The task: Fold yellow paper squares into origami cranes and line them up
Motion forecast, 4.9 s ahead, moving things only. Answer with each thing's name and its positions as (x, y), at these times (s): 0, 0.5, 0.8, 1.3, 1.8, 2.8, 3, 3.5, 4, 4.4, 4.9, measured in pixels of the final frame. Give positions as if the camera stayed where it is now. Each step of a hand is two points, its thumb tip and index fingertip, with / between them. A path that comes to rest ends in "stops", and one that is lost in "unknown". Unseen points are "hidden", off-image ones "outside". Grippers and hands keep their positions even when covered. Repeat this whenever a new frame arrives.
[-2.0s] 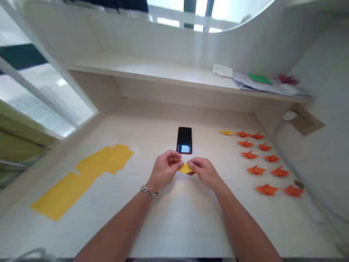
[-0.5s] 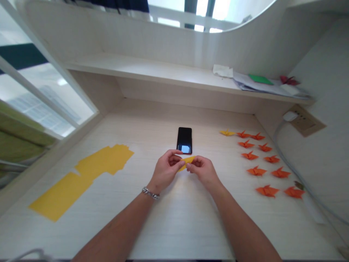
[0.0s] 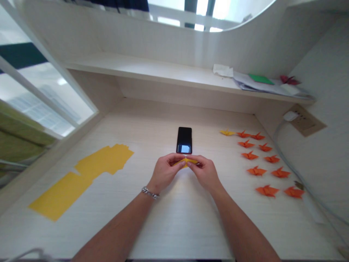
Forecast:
partly folded yellow paper crane: (187, 162) (185, 161) (185, 165) (187, 169) stops
left hand: (187, 163)/(186, 158) (186, 163)/(186, 158) (187, 165)/(187, 162) (186, 167)/(188, 166) (185, 167)/(187, 166) (185, 167)/(187, 165) (184, 167)/(187, 165) (185, 165)/(186, 163) stops
right hand: (188, 163)/(186, 157) (189, 162)/(187, 159) (188, 165)/(188, 163) (188, 168)/(187, 165) (189, 168)/(187, 164) (188, 165)/(187, 164) (188, 165)/(187, 164) (188, 166)/(187, 164) (187, 166)/(188, 164) (187, 166)/(189, 163) (188, 166)/(191, 162)

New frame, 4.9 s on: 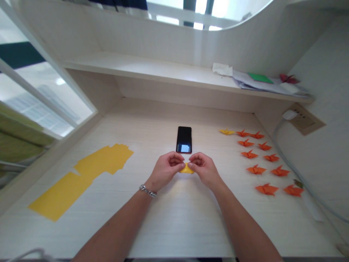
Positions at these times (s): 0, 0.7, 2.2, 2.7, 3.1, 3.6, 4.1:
partly folded yellow paper crane: (187, 169) (187, 168) (187, 161) (186, 165) (186, 170) (185, 167) (186, 166)

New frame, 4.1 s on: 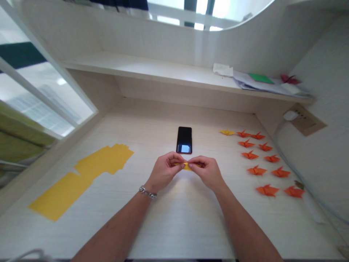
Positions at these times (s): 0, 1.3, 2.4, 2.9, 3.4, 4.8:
left hand: (186, 165)/(184, 162) (187, 166)/(185, 160) (185, 163)/(181, 159) (186, 165)/(182, 162) (186, 166)/(181, 161) (179, 156)/(180, 150)
right hand: (189, 165)/(188, 163) (189, 165)/(188, 164) (193, 162)/(192, 155) (190, 165)/(189, 160) (190, 166)/(190, 165) (191, 162)/(189, 157)

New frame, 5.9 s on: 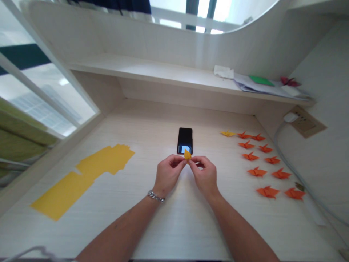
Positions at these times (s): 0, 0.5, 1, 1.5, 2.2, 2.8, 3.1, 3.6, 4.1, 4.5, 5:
partly folded yellow paper crane: (188, 156) (188, 156) (188, 156) (189, 154) (192, 157) (190, 157) (190, 157) (188, 161) (188, 161) (187, 162) (187, 166)

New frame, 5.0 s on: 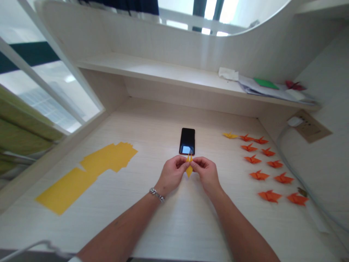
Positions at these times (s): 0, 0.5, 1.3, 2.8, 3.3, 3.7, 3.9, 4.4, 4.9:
partly folded yellow paper crane: (190, 167) (191, 172) (192, 173) (193, 174) (193, 174) (190, 167) (188, 167) (191, 163) (195, 165)
left hand: (191, 163)/(191, 163) (195, 167)/(194, 167) (195, 168)/(195, 169) (196, 170)/(195, 172) (196, 171)/(195, 171) (191, 163)/(190, 163) (190, 163)/(190, 162) (191, 166)/(187, 159) (195, 166)/(194, 167)
right hand: (190, 163)/(191, 161) (192, 163)/(192, 162) (194, 161)/(194, 162) (195, 161)/(194, 164) (192, 163)/(194, 166) (189, 166)/(191, 167) (188, 166)/(188, 167) (196, 159)/(198, 157) (202, 155)/(201, 153)

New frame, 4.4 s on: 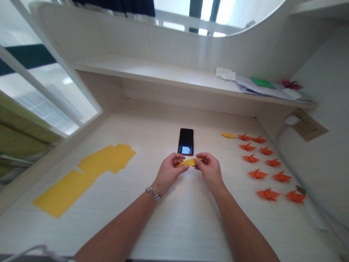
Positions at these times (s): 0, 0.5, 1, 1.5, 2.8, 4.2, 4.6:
left hand: (190, 166)/(186, 160) (193, 166)/(192, 167) (190, 163)/(188, 158) (190, 166)/(189, 163) (189, 166)/(187, 163) (187, 163)/(179, 159) (188, 164)/(187, 160)
right hand: (194, 159)/(196, 157) (200, 155)/(200, 153) (191, 162)/(192, 159) (190, 166)/(191, 162) (190, 167)/(193, 164) (191, 161)/(193, 160) (187, 163)/(186, 160)

